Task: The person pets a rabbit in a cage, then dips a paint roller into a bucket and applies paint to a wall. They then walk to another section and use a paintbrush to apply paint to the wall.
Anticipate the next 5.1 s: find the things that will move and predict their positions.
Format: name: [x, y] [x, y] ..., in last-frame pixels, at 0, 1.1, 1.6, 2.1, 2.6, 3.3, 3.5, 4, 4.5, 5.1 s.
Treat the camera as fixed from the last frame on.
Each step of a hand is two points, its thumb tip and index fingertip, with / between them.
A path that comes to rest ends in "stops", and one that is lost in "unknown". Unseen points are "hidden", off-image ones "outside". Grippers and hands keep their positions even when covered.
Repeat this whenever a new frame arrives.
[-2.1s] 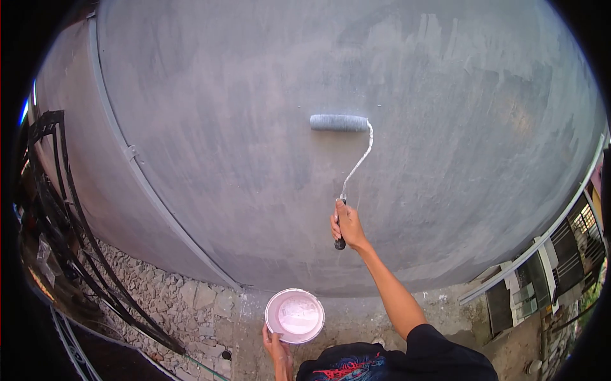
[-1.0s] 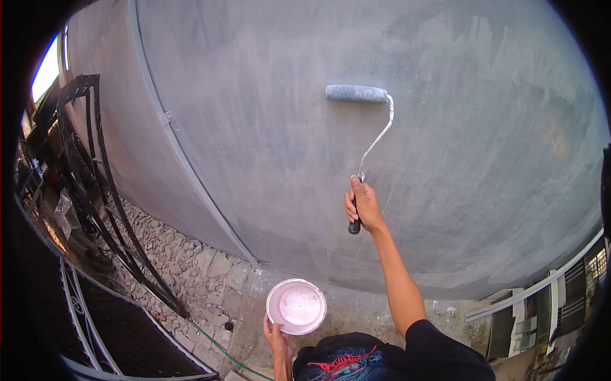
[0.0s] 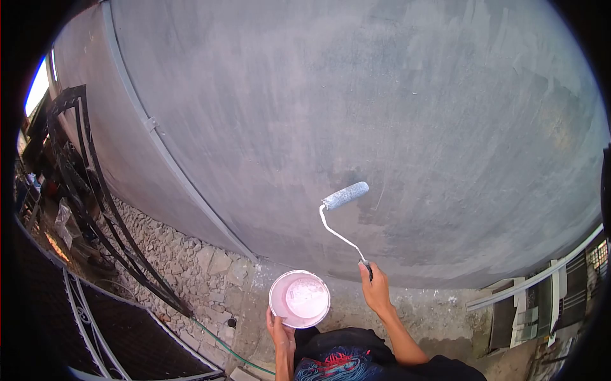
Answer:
paint roller with black handle: [330, 230] [306, 213] [326, 220] [329, 223] [330, 229] [359, 246] [364, 246] [364, 250] [362, 248] [353, 213]
small pink-white paint bucket: [300, 299] [248, 264] [261, 266] [264, 273] [265, 273] [269, 275] [273, 271] [281, 270] stops
left hand: [284, 315]/[275, 302] [226, 272]/[226, 257] [241, 273]/[239, 259] [242, 279]/[241, 267] [244, 280]/[242, 265] [248, 284]/[247, 268] [252, 278]/[252, 263] [258, 275]/[258, 260] [253, 281]/[252, 266] [255, 284]/[251, 269]
right hand: [361, 266]/[364, 270] [314, 253]/[302, 266] [336, 259]/[328, 275] [334, 260]/[326, 278] [336, 262]/[328, 280] [366, 270]/[357, 273] [373, 261]/[364, 265] [371, 265]/[363, 269] [369, 266]/[361, 270] [359, 256]/[351, 256]

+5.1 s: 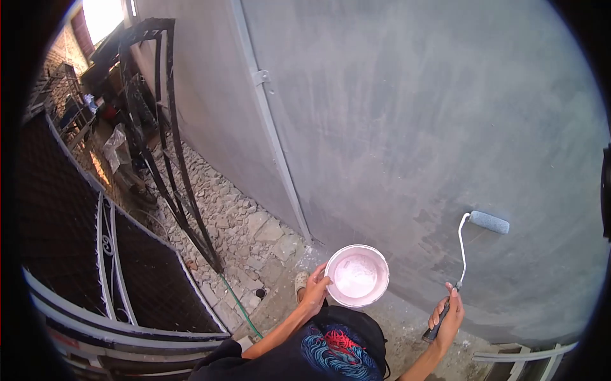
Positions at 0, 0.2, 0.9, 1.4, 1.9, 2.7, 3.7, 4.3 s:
paint roller with black handle: [462, 248] [430, 233] [411, 208] [408, 209] [397, 215] [391, 233] [402, 222] [408, 240]
small pink-white paint bucket: [357, 275] [342, 270] [326, 266] [315, 263] [314, 265] [304, 273] [310, 251] [315, 244]
left hand: [330, 281]/[329, 264] [317, 278]/[313, 261] unknown
right hand: [454, 290]/[443, 286] [428, 276]/[418, 272] [408, 250]/[398, 251] [404, 246]/[393, 255] [392, 251]/[385, 262] [387, 260]/[380, 272] [398, 263]/[383, 272] [399, 276]/[381, 286]

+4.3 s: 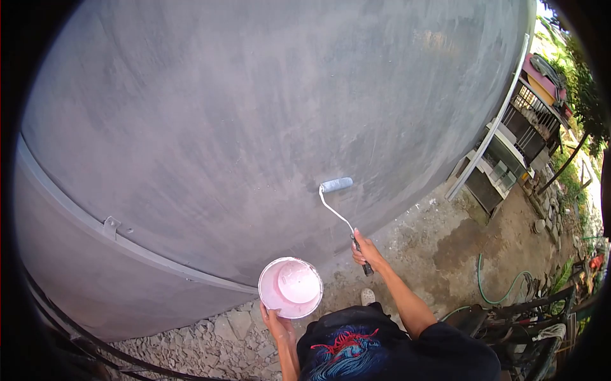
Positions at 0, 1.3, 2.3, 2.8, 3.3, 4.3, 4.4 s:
paint roller with black handle: [330, 209] [326, 160] [274, 114] [299, 220] [291, 202] [303, 220] [302, 222]
small pink-white paint bucket: [290, 288] [306, 269] [275, 287] [280, 288] [275, 295] [280, 294] [282, 294]
left hand: [275, 306]/[265, 293] [291, 289]/[279, 276] [265, 309]/[252, 296] [264, 306]/[255, 295] [263, 315]/[253, 303] [267, 314]/[257, 302] [268, 315]/[258, 302]
right hand: [356, 231]/[356, 250] [362, 186]/[368, 205] [317, 148]/[323, 175] [323, 239]/[328, 254] [316, 223]/[320, 241] [326, 241]/[331, 259] [326, 240]/[330, 258]

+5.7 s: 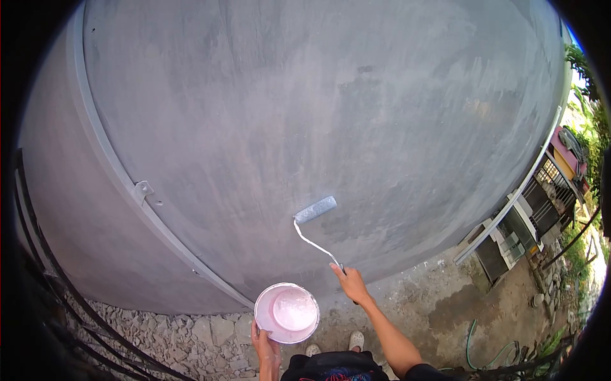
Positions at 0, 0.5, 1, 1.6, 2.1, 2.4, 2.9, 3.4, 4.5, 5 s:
paint roller with black handle: [309, 242] [296, 255] [316, 194] [309, 239] [325, 275] [355, 295] [466, 349] [496, 341] [536, 245] [532, 219]
small pink-white paint bucket: [286, 312] [264, 329] [266, 323] [278, 315] [284, 315] [322, 310] [406, 277] [473, 256] [518, 222] [522, 209]
left hand: [265, 326]/[260, 315] [251, 347]/[240, 333] [249, 339]/[241, 327] [262, 331]/[253, 316] [266, 326]/[261, 313] [302, 318]/[300, 303] [398, 276]/[393, 265] [470, 249]/[466, 245] [516, 218]/[512, 215] [521, 206]/[516, 203]
right hand: [333, 265]/[344, 280] [314, 278]/[315, 296] [335, 229]/[333, 250] [330, 264]/[336, 281] [338, 292]/[339, 311] [368, 320]/[368, 330] [449, 360]/[443, 366] [483, 349]/[476, 354] [534, 253]/[533, 256] [532, 227]/[532, 228]

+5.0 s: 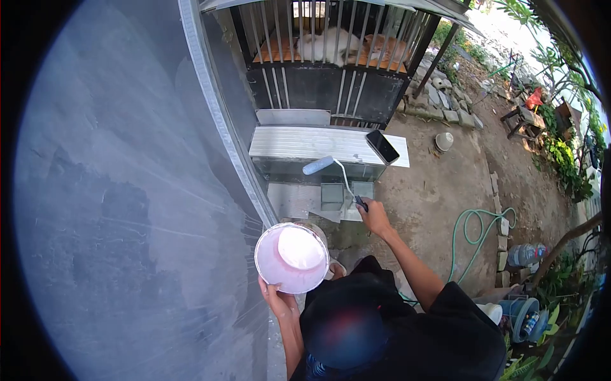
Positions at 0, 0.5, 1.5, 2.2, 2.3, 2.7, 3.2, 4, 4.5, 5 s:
paint roller with black handle: [345, 176] [326, 135] [331, 138] [331, 138] [331, 138] [331, 138] [331, 138] hidden hidden hidden
small pink-white paint bucket: [292, 257] [287, 239] [357, 217] [358, 216] [359, 214] [360, 209] [337, 223] outside outside outside
left hand: [279, 283]/[265, 264] [281, 266]/[264, 253] [357, 245]/[332, 237] [359, 242]/[334, 235] [361, 241]/[335, 233] [360, 236]/[337, 227] [340, 253]/[318, 247] outside outside outside
right hand: [360, 206]/[361, 203] [335, 154]/[336, 151] [375, 151]/[386, 135] [384, 162]/[394, 143] [387, 166]/[395, 148] [390, 180]/[394, 166] [365, 186]/[365, 184] outside outside outside

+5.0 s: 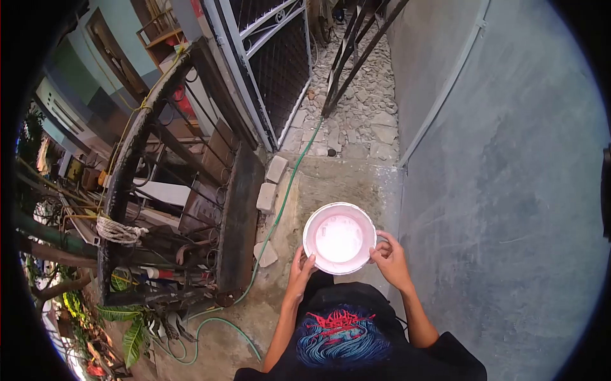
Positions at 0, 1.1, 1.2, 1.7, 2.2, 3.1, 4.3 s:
small pink-white paint bucket: [339, 238] [295, 61] [296, 53] [302, 31] [302, 21] [322, 6] [344, 8]
left hand: [313, 257]/[306, 245] [285, 57]/[281, 60] [286, 49]/[281, 51] [293, 29]/[289, 31] [294, 21]/[291, 22] [315, 5]/[314, 7] [339, 6]/[339, 7]
right hand: [370, 251]/[374, 234] [312, 53]/[317, 60] [310, 47]/[313, 54] [334, 26]/[336, 29] [340, 1]/outside [355, 10]/[362, 14] [354, 18]/[359, 19]

